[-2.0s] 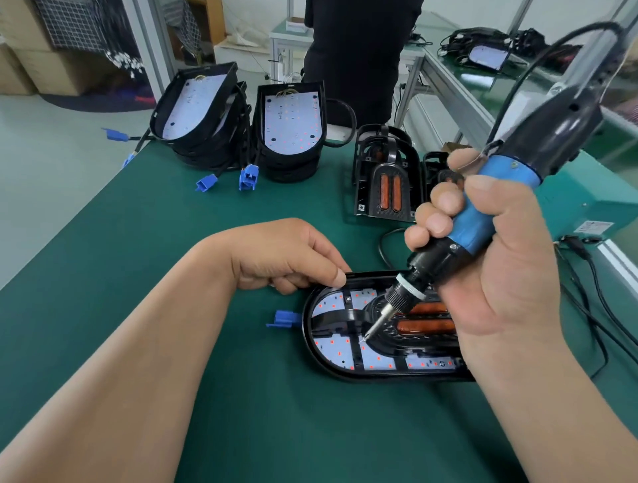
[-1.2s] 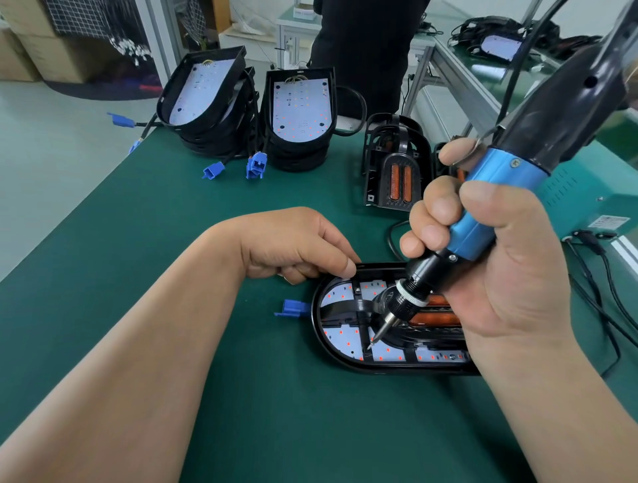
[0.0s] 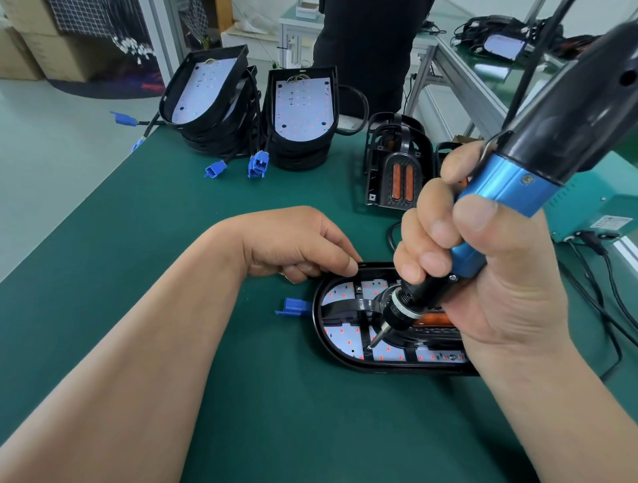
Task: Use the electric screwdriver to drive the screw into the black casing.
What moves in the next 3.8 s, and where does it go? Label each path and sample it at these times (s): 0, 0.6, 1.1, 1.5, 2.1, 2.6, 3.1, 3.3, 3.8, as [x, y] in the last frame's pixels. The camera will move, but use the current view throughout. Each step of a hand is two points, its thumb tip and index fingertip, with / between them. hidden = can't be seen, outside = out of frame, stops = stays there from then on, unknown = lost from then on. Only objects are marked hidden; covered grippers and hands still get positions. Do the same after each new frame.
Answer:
blue and black electric screwdriver: [501, 199] [508, 208] [570, 192] [569, 194] [555, 197] [547, 196] [545, 191] [536, 190] [537, 198]
handful of small silver screws: hidden hidden [333, 243] hidden hidden hidden hidden hidden [363, 242]
left hand: [345, 277]/[355, 279] [344, 276]/[353, 279] [342, 239]/[361, 242] [376, 228]/[384, 242] [379, 243]/[389, 239] [377, 249]/[393, 242] [379, 255]/[391, 243] [378, 254]/[389, 243] [376, 236]/[389, 238]
right hand: [436, 212]/[443, 180] [449, 225]/[425, 183] [557, 158]/[556, 136] [557, 156]/[564, 144] [550, 156]/[556, 155] [543, 157]/[550, 156] [542, 147]/[547, 153] [547, 144]/[536, 157] [557, 156]/[533, 170]

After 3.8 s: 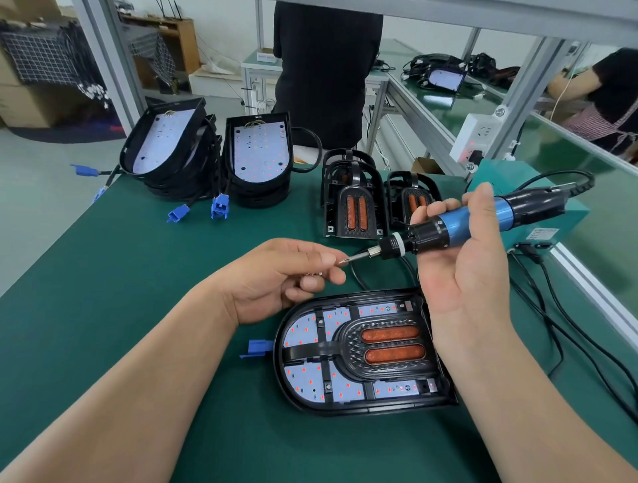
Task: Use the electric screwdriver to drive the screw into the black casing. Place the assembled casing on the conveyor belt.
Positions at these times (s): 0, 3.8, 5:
blue and black electric screwdriver: [467, 222] outside [519, 281]
left hand: [332, 267]/[345, 268] [350, 301]/[347, 300] [352, 304]/[349, 302]
right hand: [475, 186]/[460, 198] outside [501, 283]/[526, 266]

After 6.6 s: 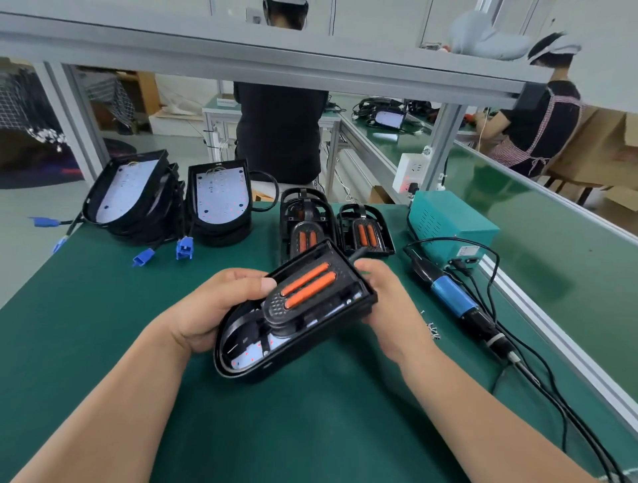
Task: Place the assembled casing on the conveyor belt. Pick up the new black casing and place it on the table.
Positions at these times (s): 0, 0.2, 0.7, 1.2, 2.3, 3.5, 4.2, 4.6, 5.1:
black lamp casing with orange reflectors: [294, 309] [297, 298] [322, 309] [363, 314] outside outside outside hidden hidden
handful of small silver screws: hidden hidden hidden hidden hidden hidden [263, 291] [252, 287] [240, 282]
left hand: [277, 290]/[283, 302] [278, 280]/[282, 295] [303, 287]/[295, 304] [304, 275]/[302, 304] [293, 287]/[289, 303] [296, 289]/[298, 306] [272, 276]/[283, 279] [260, 281]/[269, 268] [247, 265]/[254, 261]
right hand: [348, 262]/[342, 267] [345, 276]/[328, 272] [405, 269]/[344, 258] [403, 305]/[375, 277] outside outside [524, 272]/[518, 273] [357, 255]/[357, 264] [262, 227]/[264, 238]

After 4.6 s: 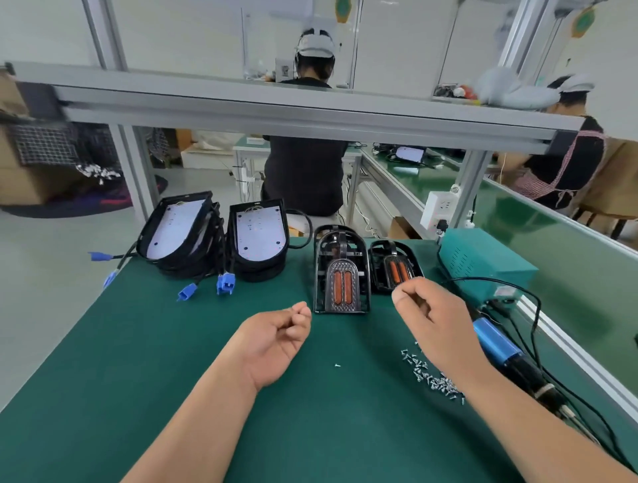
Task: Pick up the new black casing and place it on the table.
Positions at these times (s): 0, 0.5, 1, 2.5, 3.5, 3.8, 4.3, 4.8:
black casing with white LED board: [259, 232] [259, 232] [257, 233] [355, 391] [345, 407] [345, 413] [346, 423] [348, 418]
handful of small silver screws: [291, 325] [279, 319] [276, 316] hidden hidden hidden hidden hidden
left hand: [298, 319]/[306, 306] [286, 303]/[293, 299] [282, 302]/[287, 298] [231, 287]/[220, 308] [258, 307]/[231, 331] [269, 299]/[271, 298] [328, 376]/[325, 377] [331, 369]/[329, 371]
right hand: [396, 297]/[396, 306] [303, 267]/[304, 277] [287, 228]/[297, 229] [382, 429]/[354, 381] [370, 454]/[336, 454] [384, 481]/outside [412, 338]/[397, 347] [367, 292]/[370, 291]

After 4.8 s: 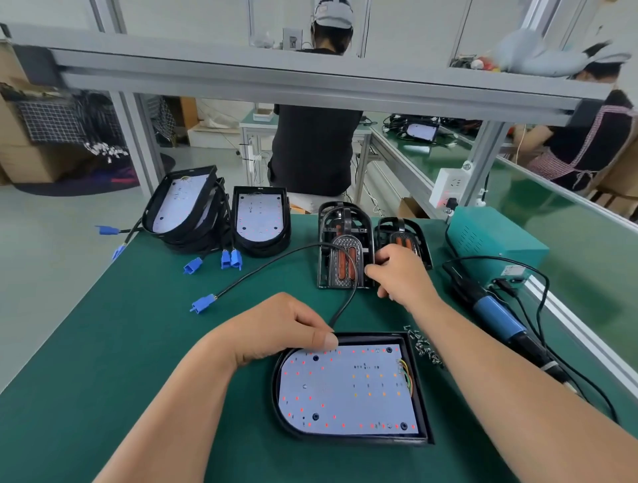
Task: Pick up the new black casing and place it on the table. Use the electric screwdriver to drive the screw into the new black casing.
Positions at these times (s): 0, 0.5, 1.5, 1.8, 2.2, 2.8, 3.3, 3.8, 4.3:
blue and black electric screwdriver: [498, 319] [498, 319] [498, 319] [498, 319] [498, 319] [498, 319] [496, 315] [498, 314] [494, 279]
black cover frame with orange reflectors: [346, 253] [385, 246] [361, 378] [358, 387] [357, 382] [357, 381] [358, 392] stops
left hand: [333, 341]/[331, 343] [335, 339]/[332, 340] [328, 315]/[303, 338] [337, 331]/[297, 350] [330, 346]/[333, 343] [329, 349]/[333, 345] [334, 322]/[330, 343] [306, 297]/[313, 304] [317, 306]/[331, 307]
right hand: [371, 268]/[374, 268] [418, 247]/[418, 235] [383, 325]/[380, 328] [372, 337]/[374, 339] [372, 329]/[375, 335] [368, 399]/[356, 364] [480, 325]/[501, 302] [489, 325]/[512, 328] [476, 271]/[466, 268]

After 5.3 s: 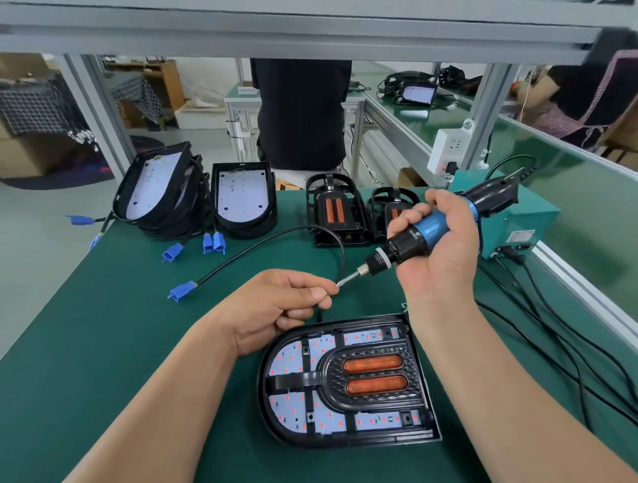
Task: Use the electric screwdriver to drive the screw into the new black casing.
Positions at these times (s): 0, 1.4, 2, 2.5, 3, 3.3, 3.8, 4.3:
blue and black electric screwdriver: [439, 224] [430, 223] [435, 222] [440, 222] [435, 224] [421, 224] [431, 225] [427, 228]
right hand: [422, 193]/[424, 197] [426, 189]/[419, 199] [424, 197]/[421, 187] [433, 195]/[428, 186] [427, 194]/[424, 194] [414, 191]/[410, 201] [423, 195]/[422, 199] [428, 193]/[420, 206]

